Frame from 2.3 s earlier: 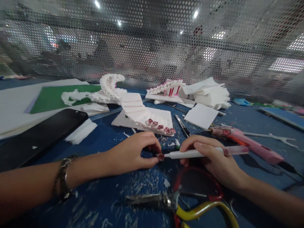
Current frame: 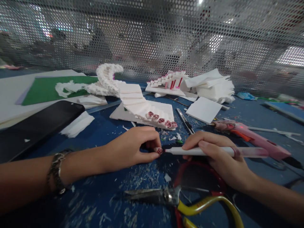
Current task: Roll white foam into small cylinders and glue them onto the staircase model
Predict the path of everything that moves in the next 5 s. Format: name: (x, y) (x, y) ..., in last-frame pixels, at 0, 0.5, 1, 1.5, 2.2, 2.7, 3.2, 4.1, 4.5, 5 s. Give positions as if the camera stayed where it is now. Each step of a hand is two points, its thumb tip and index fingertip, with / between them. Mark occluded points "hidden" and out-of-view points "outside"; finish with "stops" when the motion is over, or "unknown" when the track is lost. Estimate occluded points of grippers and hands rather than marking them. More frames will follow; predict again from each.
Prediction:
left hand: (158, 154)/(157, 154) (157, 153)/(158, 153) (154, 152)/(157, 153) (155, 151)/(157, 152) (155, 152)/(156, 152) (155, 153)/(156, 154) (158, 155)/(155, 153) (159, 156)/(164, 153) (157, 155)/(160, 154) (157, 156)/(160, 154)

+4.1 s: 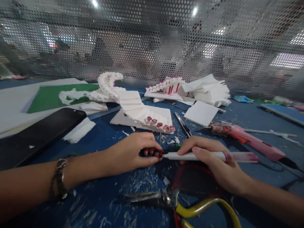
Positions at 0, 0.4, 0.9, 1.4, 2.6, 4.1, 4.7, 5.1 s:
left hand: (158, 159)/(163, 156) (156, 158)/(159, 157) (155, 159)/(159, 158) (156, 158)/(157, 157) (157, 158)/(154, 156) (157, 161)/(155, 159) (153, 160)/(159, 157) (157, 163)/(156, 158)

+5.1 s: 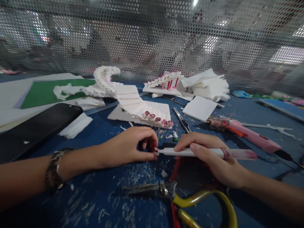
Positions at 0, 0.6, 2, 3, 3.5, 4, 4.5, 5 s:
white marker with pink cap: (208, 153) (211, 152) (221, 152) (220, 150) (219, 153) (218, 157) stops
left hand: (156, 157)/(154, 152) (153, 155)/(158, 153) (160, 156)/(163, 155) (159, 158)/(158, 155) stops
right hand: (188, 144)/(177, 154) (189, 142)/(180, 154) (196, 143)/(187, 155) (195, 142)/(186, 154) (194, 144)/(185, 156) (194, 148)/(186, 159) stops

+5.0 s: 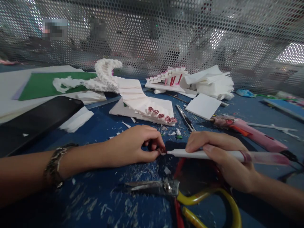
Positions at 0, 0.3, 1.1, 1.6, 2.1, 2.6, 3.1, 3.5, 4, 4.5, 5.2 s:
white marker with pink cap: (228, 156) (228, 156) (232, 156) (229, 155) (232, 157) (235, 158) (236, 157) (235, 160) (235, 159) (230, 161) (231, 160)
left hand: (156, 153)/(162, 153) (156, 153)/(162, 154) (160, 155)/(162, 154) (157, 155)/(169, 150) (159, 154)/(165, 154) (160, 155)/(166, 154) (162, 156)/(163, 154) (164, 156)/(162, 154) (164, 156)/(162, 154) (162, 156)/(161, 153) (160, 155)/(159, 153)

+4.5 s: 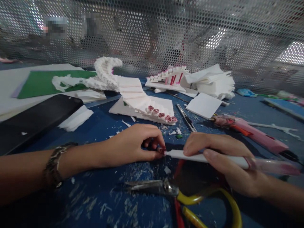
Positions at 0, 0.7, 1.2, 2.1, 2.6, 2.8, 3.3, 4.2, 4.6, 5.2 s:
white marker with pink cap: (232, 161) (232, 160) (236, 155) (232, 149) (229, 150) (228, 153) (229, 153) (207, 149) (202, 148) (204, 148)
small white foam roll with red end: (161, 151) (161, 150) (161, 154) (162, 157) (162, 150) (162, 151) (161, 150) (162, 149) (165, 148) (136, 105)
pink hot glue gun: (249, 129) (249, 129) (249, 129) (249, 129) (249, 129) (249, 129) (249, 129) (249, 129) (249, 129) (261, 125)
left hand: (162, 156)/(161, 153) (160, 154)/(159, 152) (158, 156)/(155, 153) (152, 157)/(168, 163) (157, 155)/(163, 152) (156, 155)/(164, 153) (154, 153)/(163, 151) (163, 155)/(162, 153) (166, 151)/(165, 149) (136, 106)/(139, 102)
right hand: (201, 151)/(189, 159) (201, 150)/(188, 158) (205, 143)/(194, 155) (206, 138)/(196, 149) (202, 141)/(192, 152) (200, 144)/(191, 156) (202, 144)/(191, 156) unknown

